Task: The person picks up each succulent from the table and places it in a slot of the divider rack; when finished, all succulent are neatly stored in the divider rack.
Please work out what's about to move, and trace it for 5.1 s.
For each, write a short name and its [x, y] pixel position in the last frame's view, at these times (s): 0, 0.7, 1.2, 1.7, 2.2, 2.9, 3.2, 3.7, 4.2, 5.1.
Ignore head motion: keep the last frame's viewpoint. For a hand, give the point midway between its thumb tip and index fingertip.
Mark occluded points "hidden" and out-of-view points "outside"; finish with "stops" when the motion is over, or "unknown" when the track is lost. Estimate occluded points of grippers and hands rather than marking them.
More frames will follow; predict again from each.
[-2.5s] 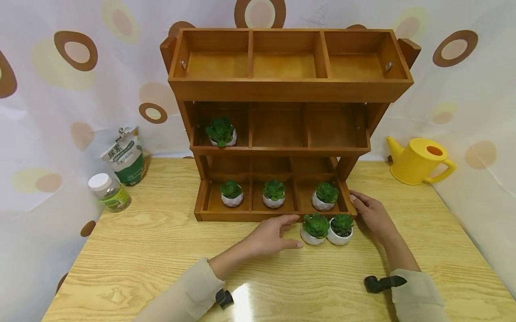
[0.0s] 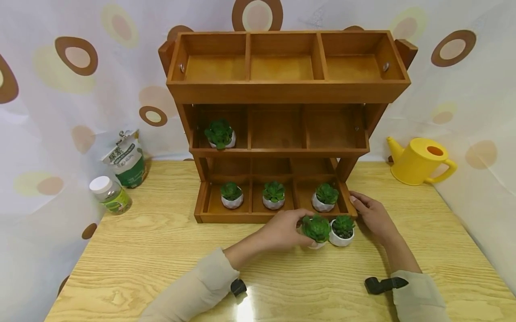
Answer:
round-leaved succulent in white pot: [316, 232] [302, 187] [285, 145] [281, 125] [283, 126] [281, 132] [280, 134] stops
left hand: [320, 226] [305, 184] [290, 144] [287, 123] [289, 126] [290, 129] [292, 131] [299, 148] [315, 200] [322, 225]

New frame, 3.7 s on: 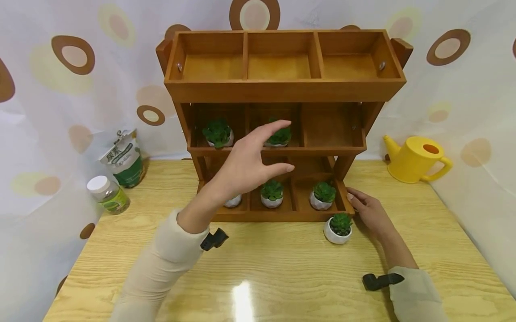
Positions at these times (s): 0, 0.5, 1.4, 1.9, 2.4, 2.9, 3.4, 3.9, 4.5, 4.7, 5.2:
spiky succulent in white pot: [339, 228] [339, 228] [339, 228] [339, 228] [340, 230] [346, 232] [343, 232] [342, 202] [340, 144] [340, 135] [338, 127]
left hand: [297, 147] [312, 198] [320, 223] [330, 228] [338, 228] [348, 228] [345, 228] [344, 199] [341, 145] [341, 136] [340, 129]

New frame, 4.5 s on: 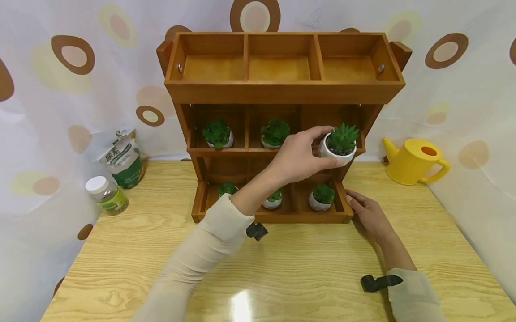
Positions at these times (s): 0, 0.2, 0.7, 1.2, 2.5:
spiky succulent in white pot: [339, 146] [340, 136] [338, 129] [340, 128] [336, 134]
left hand: [340, 147] [340, 138] [340, 131] stops

